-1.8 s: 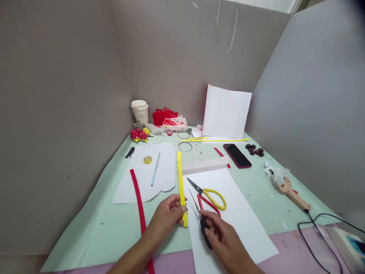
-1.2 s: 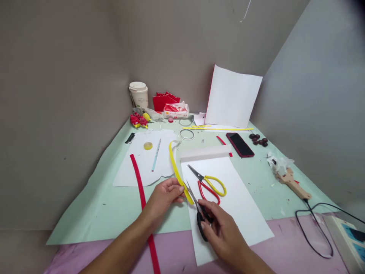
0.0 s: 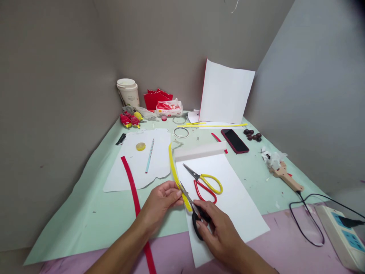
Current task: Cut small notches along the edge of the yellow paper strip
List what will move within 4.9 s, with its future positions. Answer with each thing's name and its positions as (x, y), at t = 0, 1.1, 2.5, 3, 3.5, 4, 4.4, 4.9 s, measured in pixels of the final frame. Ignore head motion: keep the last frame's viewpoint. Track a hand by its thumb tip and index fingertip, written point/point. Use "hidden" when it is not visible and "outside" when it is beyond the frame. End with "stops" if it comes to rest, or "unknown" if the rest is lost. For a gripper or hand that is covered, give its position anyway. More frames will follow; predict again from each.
yellow paper strip: (176, 178) (176, 179) (186, 192) (185, 193) (177, 185) (176, 185) (176, 185) (176, 172)
black-handled scissors: (194, 209) (202, 201) (194, 198) (194, 198) (193, 200) (192, 200) (192, 200) (218, 185)
left hand: (184, 190)/(183, 190) (185, 189)/(183, 189) (181, 173)/(182, 171) (182, 159)/(185, 157) (168, 150)/(167, 145) (162, 146)/(163, 142) (160, 146)/(162, 142) (153, 146)/(153, 143)
right hand: (200, 224)/(193, 205) (205, 212)/(201, 193) (191, 226)/(191, 194) (192, 227)/(191, 196) (191, 228)/(190, 198) (189, 228)/(189, 198) (190, 227)/(190, 198) (214, 196)/(217, 182)

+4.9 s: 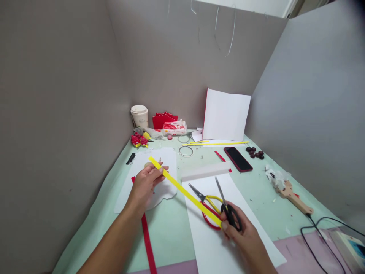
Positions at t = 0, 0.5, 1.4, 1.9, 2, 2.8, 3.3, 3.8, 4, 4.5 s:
yellow paper strip: (185, 193) (195, 193) (203, 195) (198, 192) (199, 191) (188, 200) (192, 198) (188, 204) stops
black-handled scissors: (226, 206) (254, 193) (266, 191) (257, 191) (255, 192) (222, 208) (223, 211) (208, 222) (209, 218) (211, 218)
left hand: (164, 167)/(163, 164) (168, 183)/(166, 181) (171, 187)/(171, 185) (162, 179)/(165, 176) (164, 177)/(168, 176) (182, 189)/(184, 188) (193, 200)/(195, 194) (188, 197)/(190, 198) (186, 194)/(189, 194) (191, 203)/(193, 202)
right hand: (223, 219)/(224, 203) (245, 202)/(249, 195) (256, 197)/(260, 195) (249, 200)/(252, 196) (248, 200)/(250, 196) (217, 224)/(221, 205) (217, 227)/(221, 206) (205, 249)/(205, 219) (224, 228)/(207, 217) (214, 229)/(209, 212)

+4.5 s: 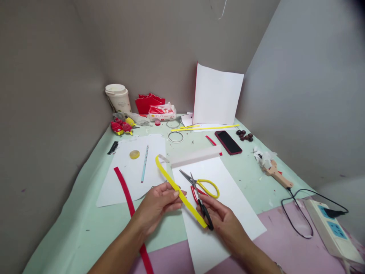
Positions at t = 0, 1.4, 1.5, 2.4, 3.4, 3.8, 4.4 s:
yellow paper strip: (179, 191) (180, 193) (178, 199) (185, 199) stops
black-handled scissors: (201, 202) (201, 205) (205, 200) (196, 210) stops
left hand: (180, 191)/(183, 189) (181, 191)/(183, 189) (181, 192)/(181, 190) (186, 193)/(186, 196) (187, 193)/(186, 198) (187, 193)/(186, 198) (187, 193)/(185, 195)
right hand: (204, 213)/(199, 197) (204, 209)/(198, 198) (208, 205)/(201, 195) (201, 226)/(194, 204) stops

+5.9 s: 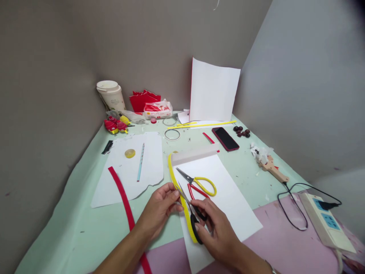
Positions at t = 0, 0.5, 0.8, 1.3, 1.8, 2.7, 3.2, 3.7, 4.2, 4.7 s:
yellow paper strip: (182, 199) (182, 199) (182, 199) (181, 195) (178, 192) (200, 235) (211, 230) (201, 199) (189, 187) (178, 179)
black-handled scissors: (192, 209) (191, 208) (191, 209) (192, 209) (203, 195) (211, 188) (232, 176) (245, 171) (240, 172) (238, 173)
left hand: (183, 191)/(184, 189) (184, 191)/(184, 193) (183, 191)/(183, 193) (183, 190)/(182, 193) (182, 190)/(180, 193) (199, 249)/(208, 250) outside (178, 214)/(174, 221) (156, 191)/(157, 186) (145, 176)/(141, 169)
right hand: (198, 226)/(190, 203) (198, 224)/(191, 204) (198, 225)/(191, 206) (198, 221)/(191, 205) (204, 201)/(200, 189) (208, 208)/(206, 187) (225, 190)/(227, 175) (237, 179)/(240, 168) (233, 180)/(236, 170) (230, 181)/(234, 172)

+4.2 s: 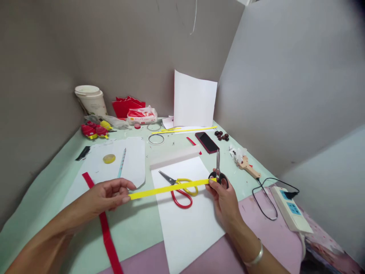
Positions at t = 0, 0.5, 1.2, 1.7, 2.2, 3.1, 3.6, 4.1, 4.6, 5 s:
yellow paper strip: (169, 189) (158, 181) (156, 176) (156, 177) (158, 180) (148, 191) (153, 194) (155, 197) (153, 199) (153, 200)
black-handled scissors: (218, 171) (216, 173) (214, 174) (212, 175) (211, 177) (196, 196) (185, 205) (180, 211) (175, 214) (174, 214)
left hand: (134, 194)/(136, 191) (123, 181)/(120, 174) (106, 174)/(107, 166) (104, 174)/(105, 168) (105, 172)/(104, 167) (97, 171)/(93, 164) (116, 158)/(120, 154) (136, 166)/(133, 151) (138, 168)/(135, 155) (137, 169)/(136, 165)
right hand: (211, 179)/(215, 170) (209, 180)/(213, 172) (206, 182)/(209, 174) (205, 183)/(209, 174) (202, 187)/(207, 177) (192, 210)/(194, 189) (182, 225)/(182, 199) (177, 229)/(177, 204) (173, 237)/(173, 210) (172, 238)/(171, 211)

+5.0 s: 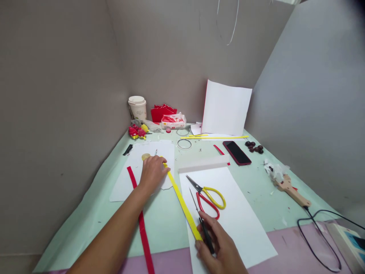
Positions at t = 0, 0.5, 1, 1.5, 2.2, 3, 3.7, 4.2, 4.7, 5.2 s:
yellow paper strip: (181, 199) (180, 199) (179, 199) (181, 199) (183, 194) (176, 194) (170, 191) stops
black-handled scissors: (201, 219) (200, 220) (200, 222) (202, 220) (203, 217) (202, 220) (197, 227) (195, 227) stops
left hand: (168, 168)/(167, 164) (171, 177)/(169, 173) (173, 182)/(171, 172) (171, 177)/(167, 169) (195, 210)/(191, 214) (189, 208)/(188, 208) (181, 202)/(184, 199) stops
right hand: (198, 243)/(198, 215) (196, 245)/(197, 217) (195, 243)/(197, 219) (197, 239)/(199, 216) (199, 239)/(199, 214) (202, 234)/(198, 215) (205, 249)/(197, 222) stops

